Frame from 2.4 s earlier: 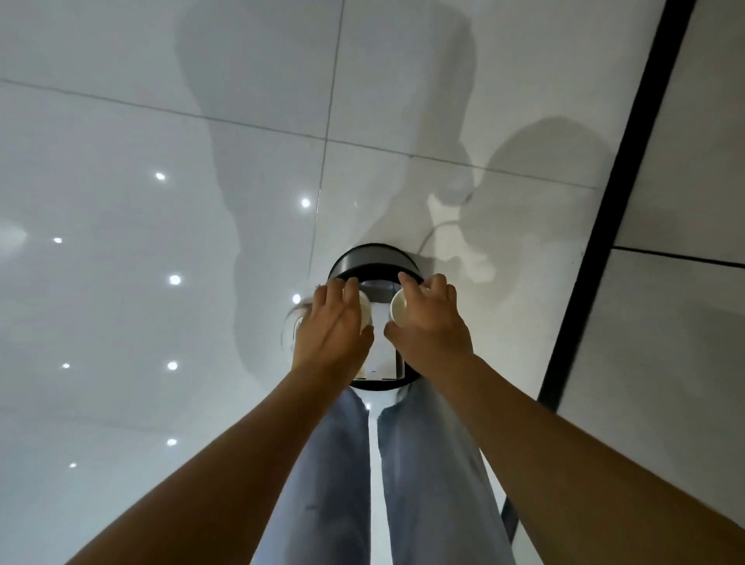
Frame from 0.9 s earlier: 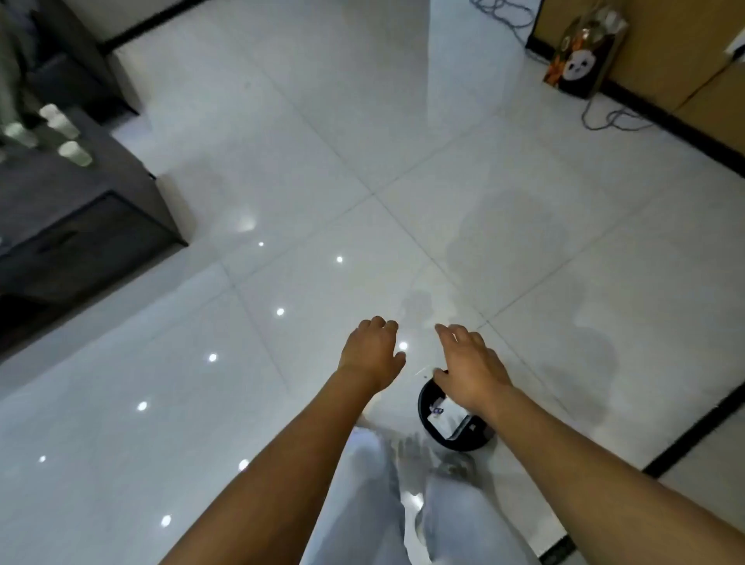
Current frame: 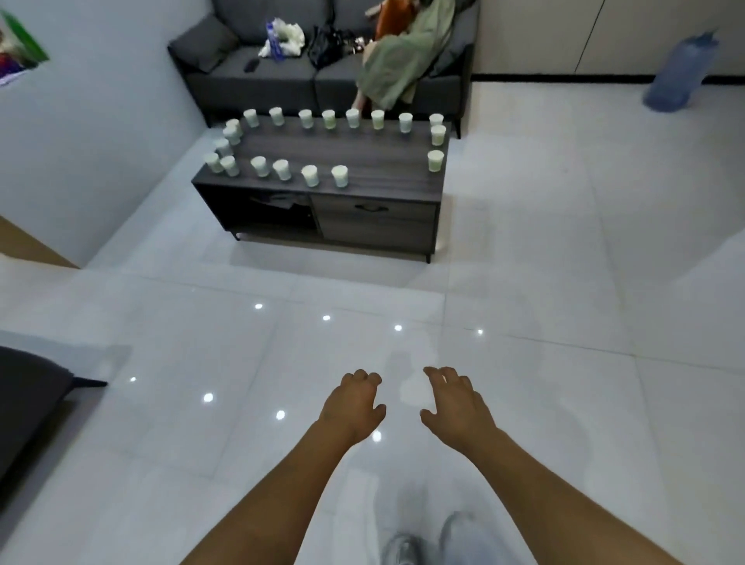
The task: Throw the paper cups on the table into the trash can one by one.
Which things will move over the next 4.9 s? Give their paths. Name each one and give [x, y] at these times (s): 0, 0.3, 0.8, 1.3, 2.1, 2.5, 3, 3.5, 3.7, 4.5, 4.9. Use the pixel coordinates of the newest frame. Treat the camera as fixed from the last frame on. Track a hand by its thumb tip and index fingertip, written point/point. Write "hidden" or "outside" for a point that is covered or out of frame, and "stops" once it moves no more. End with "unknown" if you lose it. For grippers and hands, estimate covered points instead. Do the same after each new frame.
white and blue paper cup: [310, 175] [310, 175] [310, 175] [310, 175] [310, 175] [310, 175] [322, 166] [333, 131] [345, 123] [414, 219] [451, 318]
white and blue paper cup: [340, 175] [340, 175] [340, 175] [340, 175] [340, 175] [340, 175] [343, 164] [346, 135] [355, 130] [400, 256] [421, 371]
left hand: [383, 400]/[377, 373] [375, 319]/[368, 301] [344, 223]/[336, 216] [302, 164]/[298, 162] [316, 150]/[311, 147] [316, 178]/[320, 168] [323, 167]/[328, 162] [331, 132]/[343, 127] [341, 123]/[355, 120] [406, 220]/[434, 225] [441, 317]/[475, 333]
right hand: [422, 408]/[427, 365] [413, 321]/[416, 290] [377, 220]/[378, 201] [334, 164]/[339, 153] [334, 151]/[338, 146] [332, 178]/[336, 169] [336, 163]/[344, 157] [337, 132]/[351, 130] [346, 125]/[362, 124] [393, 244]/[421, 258] [416, 354]/[444, 387]

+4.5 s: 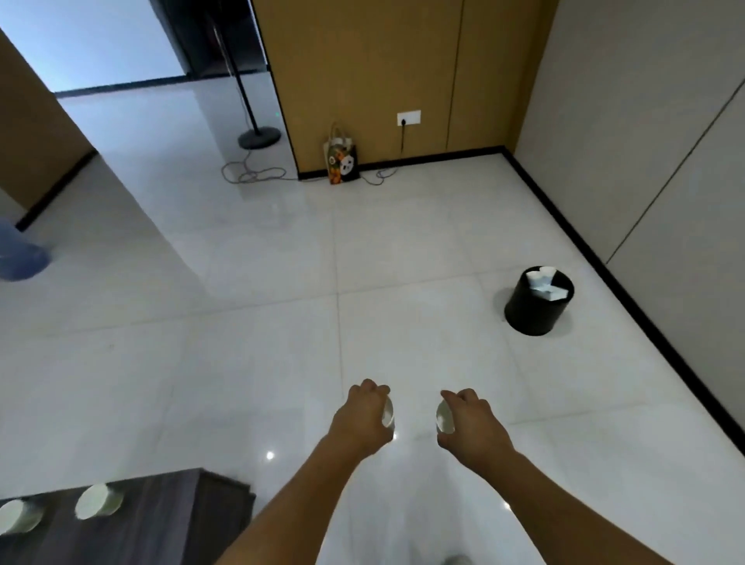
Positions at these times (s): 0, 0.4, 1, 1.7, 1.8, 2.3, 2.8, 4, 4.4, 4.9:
white and blue paper cup: [387, 412] [492, 347] [543, 255] [556, 217] [549, 218] [535, 241] [529, 277] [527, 294] stops
white and blue paper cup: [446, 417] [556, 360] [597, 270] [607, 212] [599, 210] [573, 233] [544, 269] [540, 283] stops
left hand: [394, 423]/[388, 384] [504, 348]/[499, 320] [557, 248]/[555, 231] [577, 199]/[563, 192] [570, 199]/[555, 193] [547, 220]/[535, 215] [537, 257]/[526, 253] [539, 269]/[528, 260] [539, 228]/[526, 226] [560, 199]/[541, 201]
right hand: [437, 430]/[441, 388] [553, 361]/[561, 333] [594, 259]/[607, 244] [609, 200]/[610, 190] [602, 198]/[602, 189] [576, 219]/[574, 214] [547, 258]/[542, 251] [547, 265]/[537, 254] [559, 224]/[549, 219] [564, 189]/[542, 185]

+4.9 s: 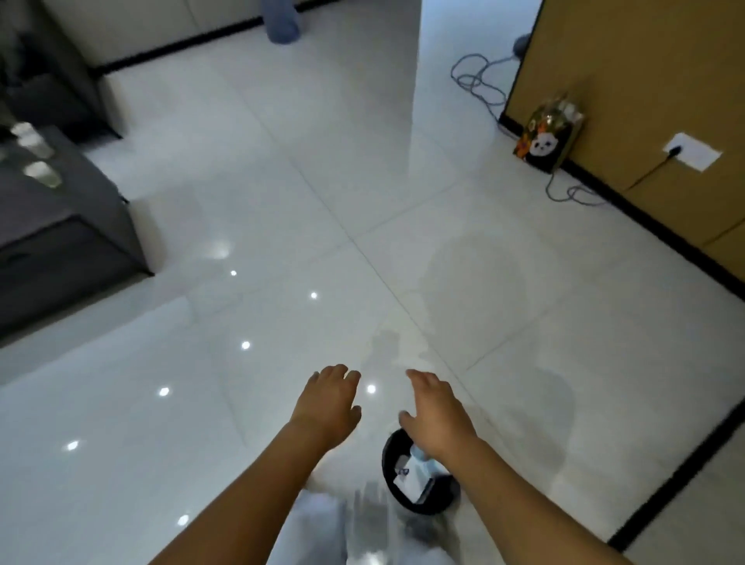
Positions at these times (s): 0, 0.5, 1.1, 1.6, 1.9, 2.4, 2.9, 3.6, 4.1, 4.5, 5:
left hand: [360, 399]/[358, 370] [28, 440]/[24, 407] outside outside outside outside outside outside outside outside outside
right hand: [399, 405]/[407, 363] [75, 408]/[81, 357] outside outside outside outside outside outside outside outside outside

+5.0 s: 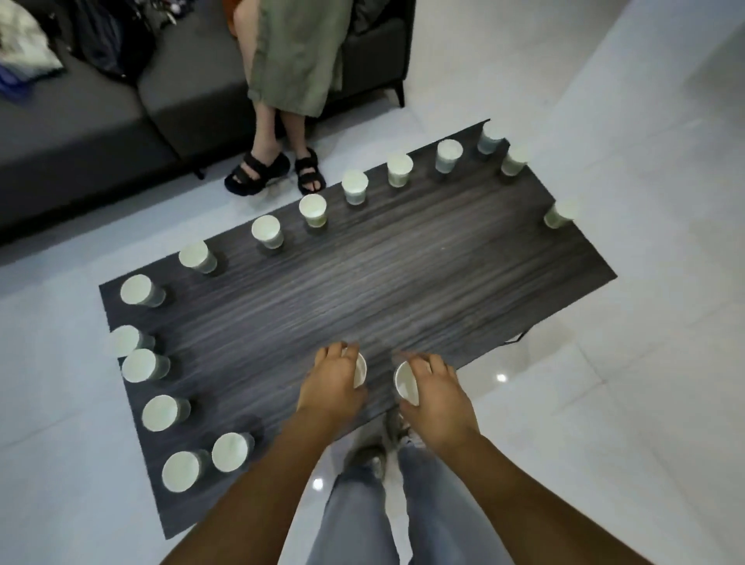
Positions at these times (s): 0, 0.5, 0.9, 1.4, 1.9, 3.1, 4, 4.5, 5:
white and blue paper cup: [355, 368] [577, 429] outside outside outside outside outside outside outside
white and blue paper cup: [407, 381] [651, 513] outside outside outside outside outside outside outside
left hand: [364, 383]/[355, 339] [580, 457]/[584, 399] outside outside outside outside outside outside outside
right hand: [396, 394]/[405, 349] [633, 522]/[678, 480] outside outside outside outside outside outside outside

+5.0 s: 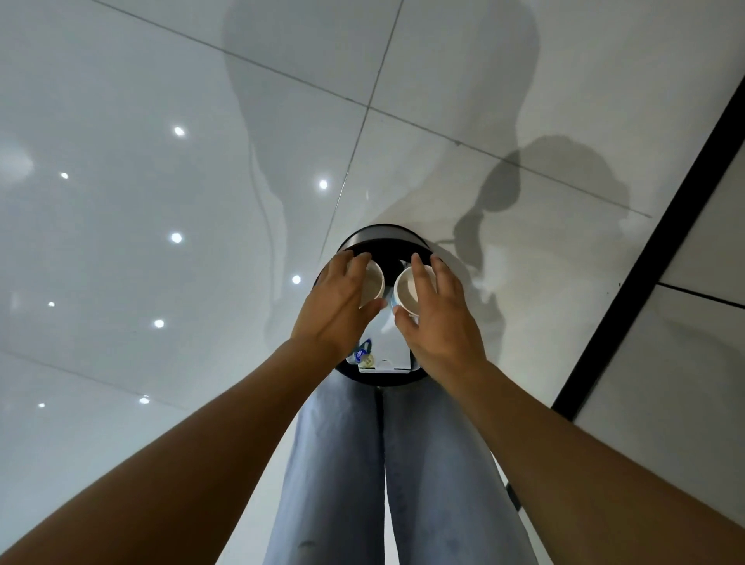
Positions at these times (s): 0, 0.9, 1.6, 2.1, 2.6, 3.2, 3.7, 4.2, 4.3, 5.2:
left hand: [385, 294]/[367, 248] [29, 549]/outside unknown
right hand: [399, 300]/[417, 247] outside/[74, 383] unknown

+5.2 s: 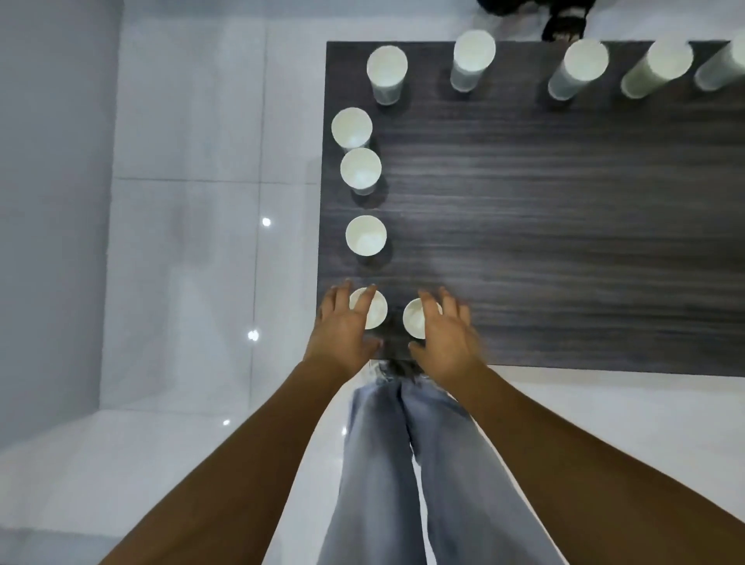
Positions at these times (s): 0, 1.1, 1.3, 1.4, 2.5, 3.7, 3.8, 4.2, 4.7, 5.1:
white and blue paper cup: [368, 308] [488, 319] [596, 407] [677, 481] hidden hidden hidden outside outside outside
white and blue paper cup: [421, 318] [557, 403] [659, 533] outside hidden hidden hidden outside outside outside
left hand: [380, 336]/[369, 282] [497, 346]/[510, 284] [598, 446]/[628, 379] [674, 522]/[709, 450] unknown
right hand: [411, 340]/[424, 286] [536, 415]/[586, 366] [631, 552]/[726, 506] outside unknown

